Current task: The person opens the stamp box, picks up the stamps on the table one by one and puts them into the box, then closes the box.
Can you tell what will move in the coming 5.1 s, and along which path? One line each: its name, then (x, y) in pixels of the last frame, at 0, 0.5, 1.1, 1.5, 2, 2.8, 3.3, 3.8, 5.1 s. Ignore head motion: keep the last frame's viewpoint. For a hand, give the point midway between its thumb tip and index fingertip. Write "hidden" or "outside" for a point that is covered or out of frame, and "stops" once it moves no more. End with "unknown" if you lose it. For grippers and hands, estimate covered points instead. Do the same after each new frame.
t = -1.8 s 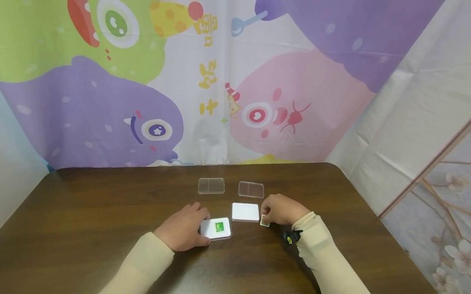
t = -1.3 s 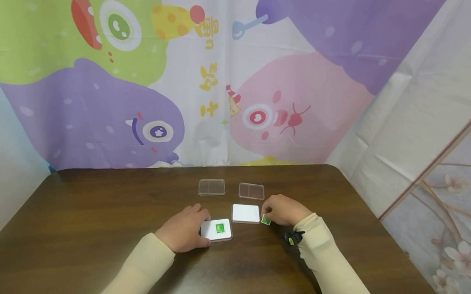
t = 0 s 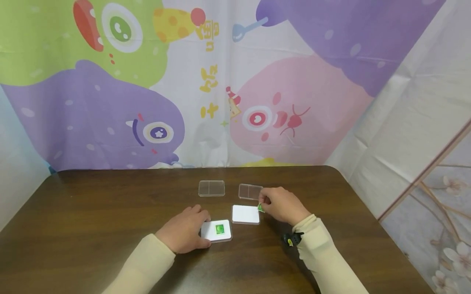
green stamp: (261, 208) (230, 214) (205, 231) (206, 229) (208, 231) (206, 230) (207, 230) (208, 231) (205, 228)
right hand: (258, 202) (228, 207) (206, 223) (206, 220) (208, 218) (222, 227) stops

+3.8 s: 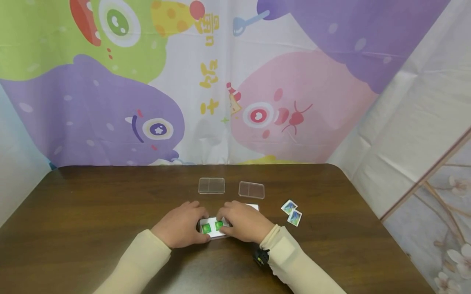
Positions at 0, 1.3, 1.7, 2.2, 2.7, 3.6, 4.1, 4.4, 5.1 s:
white stamp box base: (214, 228) (215, 227) (214, 227) (215, 226) (215, 226) (215, 225) (215, 225) (212, 224) (207, 219)
green stamp: (219, 225) (222, 225) (222, 224) (222, 225) (221, 224) (221, 224) (221, 224) (219, 222) (213, 217)
green stamp: (207, 229) (204, 226) (206, 225) (205, 225) (205, 225) (205, 225) (205, 225) (203, 223) (196, 218)
left hand: (207, 226) (205, 223) (206, 223) (209, 222) (208, 225) (208, 225) (208, 224) (206, 223) (199, 216)
right hand: (218, 222) (221, 222) (221, 222) (223, 216) (267, 196) (283, 206) stops

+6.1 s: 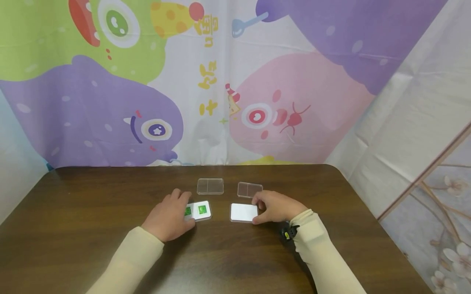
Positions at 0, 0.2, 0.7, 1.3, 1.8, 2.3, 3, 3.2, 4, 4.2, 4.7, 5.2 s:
white stamp box base: (244, 212) (244, 213) (242, 215) (230, 230) stops
blue landscape stamp: (285, 205) (285, 205) (285, 205) (285, 205) (284, 209) (278, 206) (270, 202) (267, 206) (264, 214) (263, 213) (260, 212) (259, 209)
left hand: (191, 204) (198, 203) (207, 211) (217, 228) stops
right hand: (250, 211) (249, 210) (247, 214) (238, 224) (280, 204) (274, 205) (262, 204) (259, 200) (261, 209) (260, 209) (257, 205) (258, 203)

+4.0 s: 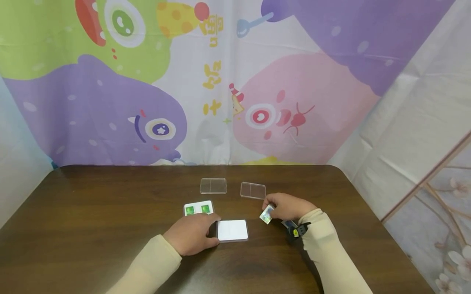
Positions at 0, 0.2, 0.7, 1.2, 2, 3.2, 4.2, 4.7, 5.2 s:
blue landscape stamp: (267, 214) (266, 214) (262, 212) (262, 210) (265, 207) (243, 228) stops
right hand: (263, 209) (262, 209) (260, 206) (261, 204) (259, 200) (238, 221) stops

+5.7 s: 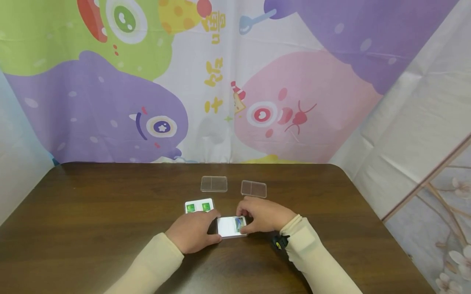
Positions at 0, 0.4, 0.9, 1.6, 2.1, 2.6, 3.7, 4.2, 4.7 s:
white stamp box base: (232, 226) (232, 226) (238, 224) (240, 223) stops
blue landscape stamp: (240, 225) (239, 225) (245, 223) (247, 222) stops
blue landscape stamp: (289, 223) (289, 223) (289, 223) (289, 223) (289, 223) (289, 223) (278, 217) (277, 218) (274, 221)
right hand: (238, 221) (237, 223) (243, 222) (245, 220) (246, 219) (274, 208) (271, 209) (271, 212) (266, 213)

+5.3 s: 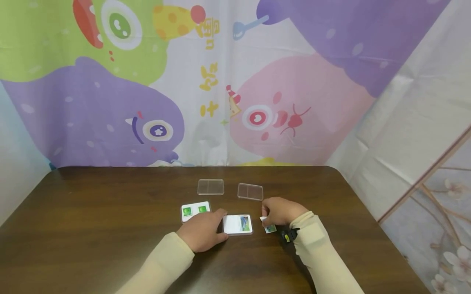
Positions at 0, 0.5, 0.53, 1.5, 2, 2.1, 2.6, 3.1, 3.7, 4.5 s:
blue landscape stamp: (269, 225) (266, 219) (265, 218) (262, 217) (262, 216) (262, 215) (260, 214) (259, 212) (257, 206) (251, 201)
right hand: (261, 218) (259, 213) (258, 212) (254, 209) (254, 210) (254, 210) (256, 210) (254, 209) (252, 206) (247, 201)

